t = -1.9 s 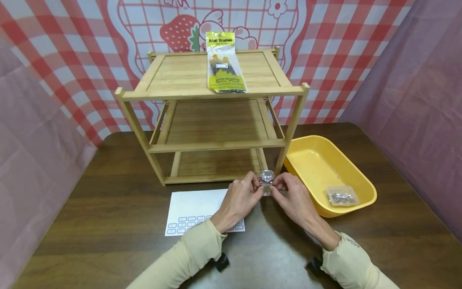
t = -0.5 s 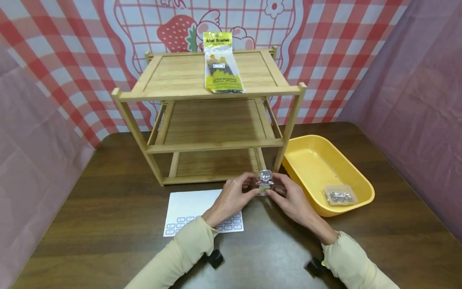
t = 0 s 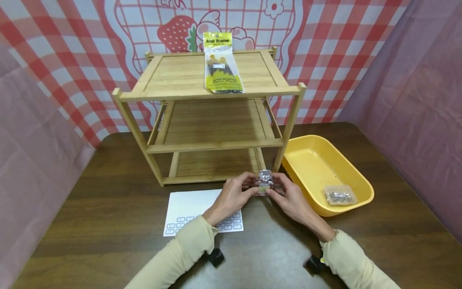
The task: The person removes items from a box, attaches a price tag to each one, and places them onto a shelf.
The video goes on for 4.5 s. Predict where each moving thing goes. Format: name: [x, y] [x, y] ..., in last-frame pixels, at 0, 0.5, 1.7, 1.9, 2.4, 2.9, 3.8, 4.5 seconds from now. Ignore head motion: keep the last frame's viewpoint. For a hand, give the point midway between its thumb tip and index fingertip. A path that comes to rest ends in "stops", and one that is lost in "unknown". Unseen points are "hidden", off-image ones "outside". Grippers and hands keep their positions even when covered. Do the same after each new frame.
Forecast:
glass perfume bottle: [264, 185] [264, 185] [255, 184] [256, 181] [252, 176] [248, 171] [245, 167] [243, 163]
small blue-bordered price sticker: [264, 184] [264, 182] [256, 179] [255, 176] [252, 172] [248, 167] [245, 163] [243, 159]
left hand: [263, 183] [261, 181] [241, 178] [227, 175] [187, 165] [154, 154] [146, 144] [150, 143]
right hand: [271, 183] [271, 183] [265, 182] [266, 180] [262, 175] [259, 170] [255, 166] [253, 161]

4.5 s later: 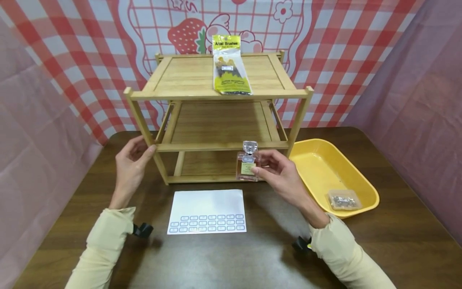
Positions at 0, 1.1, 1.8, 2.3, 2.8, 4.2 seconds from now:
glass perfume bottle: [248, 164] [239, 142] [235, 134] [231, 129] [226, 126] [221, 124]
small blue-bordered price sticker: [248, 160] [239, 137] [234, 129] [230, 123] [225, 121] [220, 120]
right hand: [258, 163] [250, 141] [243, 132] [240, 126] [235, 123] [230, 122]

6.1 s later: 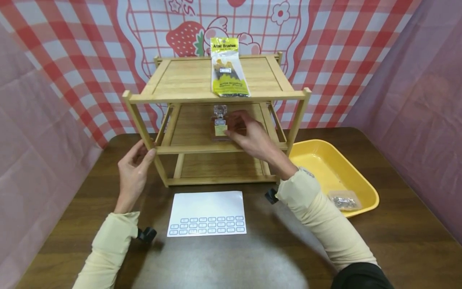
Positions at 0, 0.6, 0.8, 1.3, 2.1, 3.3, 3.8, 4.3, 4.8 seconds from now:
left hand: [157, 145] [158, 144] [157, 145] [148, 149] [178, 167] [234, 178] [253, 183] [270, 185] [283, 188]
right hand: [231, 124] [244, 127] [248, 130] [261, 145] [274, 156] [304, 168] [316, 170] [327, 175] [332, 180]

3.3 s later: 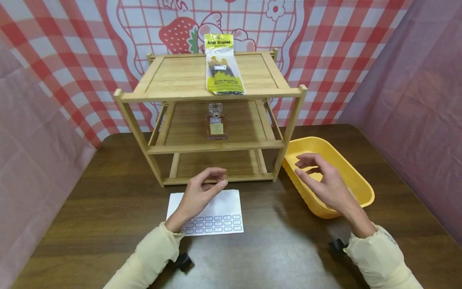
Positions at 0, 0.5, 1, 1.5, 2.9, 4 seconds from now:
left hand: [230, 177] [250, 182] [267, 184] [279, 186] [306, 192] [311, 190]
right hand: [300, 166] [312, 168] [323, 172] [328, 177] [339, 184] [338, 189]

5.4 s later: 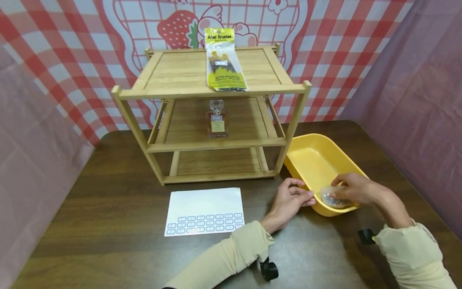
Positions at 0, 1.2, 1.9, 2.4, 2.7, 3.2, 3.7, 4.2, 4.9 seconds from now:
small clear plastic box of metal pins: [335, 197] [332, 192] [331, 183] [324, 181] [316, 183] [302, 185] [290, 190] [278, 195] [268, 196]
left hand: [314, 188] [313, 188] [312, 188] [307, 188] [297, 185] [278, 179] [256, 178] [238, 178] [216, 177]
right hand: [335, 192] [332, 184] [335, 174] [329, 173] [321, 174] [307, 177] [293, 182] [280, 187] [271, 187]

